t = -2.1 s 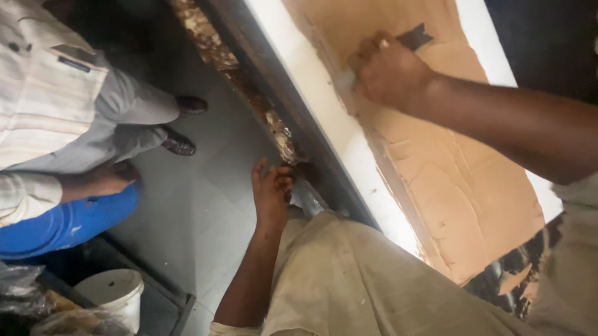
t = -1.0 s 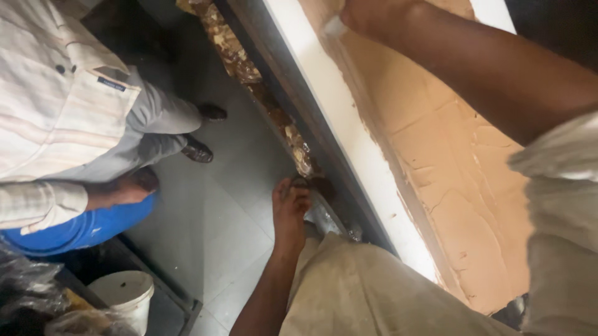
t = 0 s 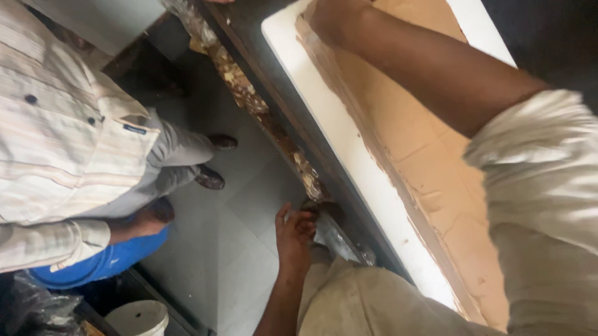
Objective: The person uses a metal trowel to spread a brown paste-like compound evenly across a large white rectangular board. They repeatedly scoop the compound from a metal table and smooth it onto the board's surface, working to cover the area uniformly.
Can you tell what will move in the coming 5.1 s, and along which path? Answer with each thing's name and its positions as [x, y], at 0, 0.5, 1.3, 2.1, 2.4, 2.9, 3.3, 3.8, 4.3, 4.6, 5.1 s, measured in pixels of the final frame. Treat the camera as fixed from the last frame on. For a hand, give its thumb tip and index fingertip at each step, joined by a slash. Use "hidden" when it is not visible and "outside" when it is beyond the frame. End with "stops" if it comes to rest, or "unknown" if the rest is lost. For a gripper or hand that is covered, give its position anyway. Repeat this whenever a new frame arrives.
metal palette knife (trowel): [307, 15] [463, 229] outside [585, 228] [538, 298] outside outside outside [398, 259] [307, 252] [348, 226]
white rectangular board coated with brown paste: [435, 145] [435, 145] [418, 136] [466, 139] [502, 156] [374, 205] stops
left hand: [294, 215]/[289, 205] [333, 212]/[332, 202] [423, 266]/[392, 243] [382, 260]/[343, 234] [357, 252]/[324, 211] [383, 174]/[368, 146] [323, 287]/[329, 290] [303, 280]/[306, 280] [289, 287]/[289, 270] [266, 297]/[263, 279] [307, 273]/[291, 251]
right hand: [356, 50]/[354, 46] [465, 246]/[462, 234] outside [580, 245]/[586, 230] [535, 318]/[539, 303] outside outside outside [422, 283]/[423, 279] [328, 266]/[325, 261] [366, 250]/[364, 249]

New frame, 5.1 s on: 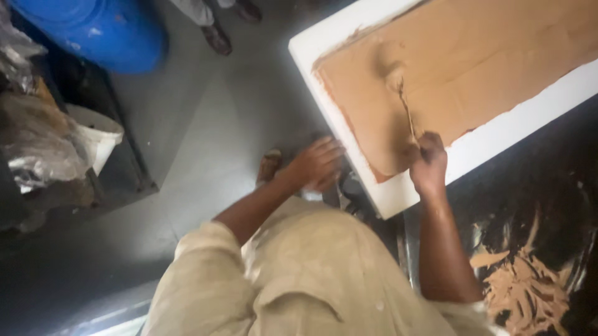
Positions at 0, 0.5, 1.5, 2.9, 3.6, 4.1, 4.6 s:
metal palette knife (trowel): [409, 119] [422, 110] [383, 105] [367, 73] [371, 78] [375, 123] [434, 150]
left hand: [334, 151]/[329, 126] [313, 124]/[303, 104] [289, 142]/[287, 131] [257, 145]/[258, 137] [245, 140]/[247, 132] [307, 161]/[308, 150] [331, 139]/[329, 140]
right hand: [411, 148]/[409, 147] [422, 137]/[416, 134] [395, 135]/[392, 122] [369, 84]/[364, 77] [368, 97]/[368, 92] [373, 132]/[361, 126] [441, 178]/[447, 176]

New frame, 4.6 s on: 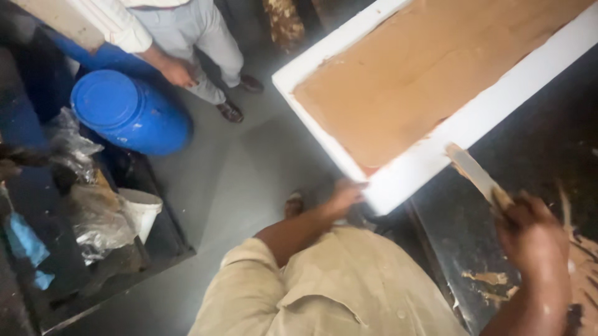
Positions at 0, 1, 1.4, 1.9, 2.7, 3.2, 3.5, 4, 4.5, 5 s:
metal palette knife (trowel): [486, 185] outside [505, 260] [358, 151] [403, 137] [395, 137] [364, 111] [514, 265] [545, 300] [353, 167]
left hand: [367, 183]/[364, 184] [335, 204]/[333, 196] [318, 189]/[319, 187] [318, 187]/[317, 176] [305, 186]/[312, 178] [305, 189]/[309, 178] [306, 194]/[311, 185] [363, 198]/[371, 194] [378, 215]/[384, 207] [312, 179]/[316, 175]
right hand: [501, 214]/[508, 211] outside [507, 276]/[498, 266] [373, 174]/[374, 170] [406, 151]/[402, 141] [397, 155]/[396, 150] [373, 130]/[364, 121] [506, 281]/[510, 282] [523, 289]/[520, 289] [363, 189]/[366, 184]

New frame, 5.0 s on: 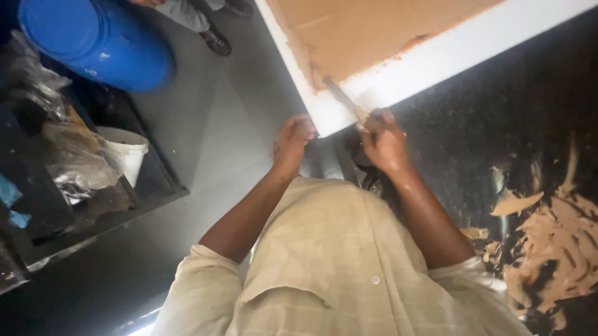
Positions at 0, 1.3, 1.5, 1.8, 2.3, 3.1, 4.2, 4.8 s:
metal palette knife (trowel): [350, 105] [338, 15] [337, 13] [315, 3] [310, 5] outside [474, 287] outside
white rectangular board coated with brown paste: [430, 14] [430, 14] [430, 14] [430, 14] outside [504, 84] [515, 31] outside
left hand: [304, 124]/[309, 119] [278, 143]/[283, 136] [277, 141]/[282, 136] [283, 142]/[288, 136] [329, 151]/[315, 135] [248, 169]/[258, 154] outside [442, 79]/[423, 44]
right hand: [364, 130]/[366, 123] [332, 39]/[331, 36] [317, 19]/[317, 13] [313, 34]/[310, 27] [315, 29]/[310, 13] outside [457, 284]/[467, 285] [502, 330]/[500, 331]

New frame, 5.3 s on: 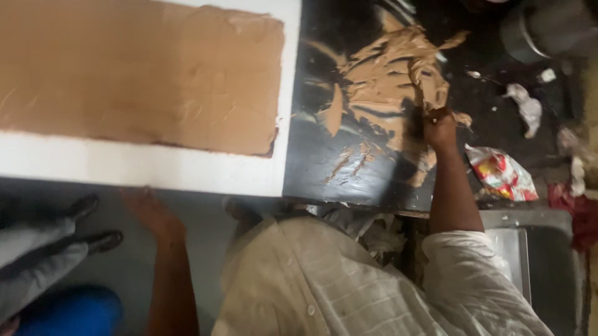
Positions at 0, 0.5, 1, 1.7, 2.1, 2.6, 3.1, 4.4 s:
metal palette knife (trowel): [425, 101] [269, 94] outside outside outside outside [48, 103] [92, 155]
left hand: [152, 198]/[128, 188] [122, 216]/[104, 220] [49, 216]/[35, 214] [43, 223]/[33, 215] [58, 216]/[50, 208] [47, 214]/[41, 206] [59, 214]/[25, 210] [76, 231]/[37, 227]
right hand: [429, 114]/[429, 114] [292, 110]/[290, 108] outside outside outside outside [77, 126]/[75, 118] [122, 163]/[115, 161]

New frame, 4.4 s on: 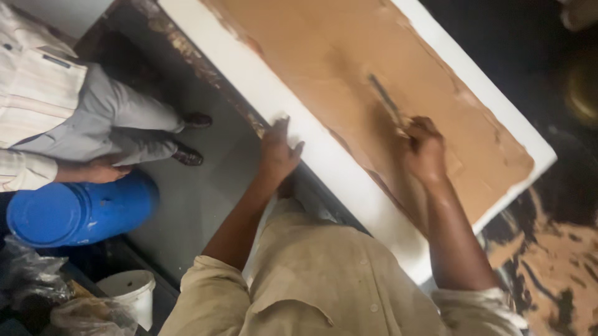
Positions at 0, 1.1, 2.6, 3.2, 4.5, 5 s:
metal palette knife (trowel): [394, 112] [292, 30] [582, 302] [513, 238] [319, 104] [298, 90]
left hand: [302, 143]/[287, 118] [286, 143]/[282, 125] [388, 268]/[398, 261] [379, 266]/[386, 264] [285, 197]/[279, 177] [280, 195]/[275, 175]
right hand: [409, 137]/[404, 131] [293, 41]/[291, 39] [565, 304]/[572, 309] [519, 256]/[511, 248] [319, 110]/[318, 109] [306, 100]/[305, 92]

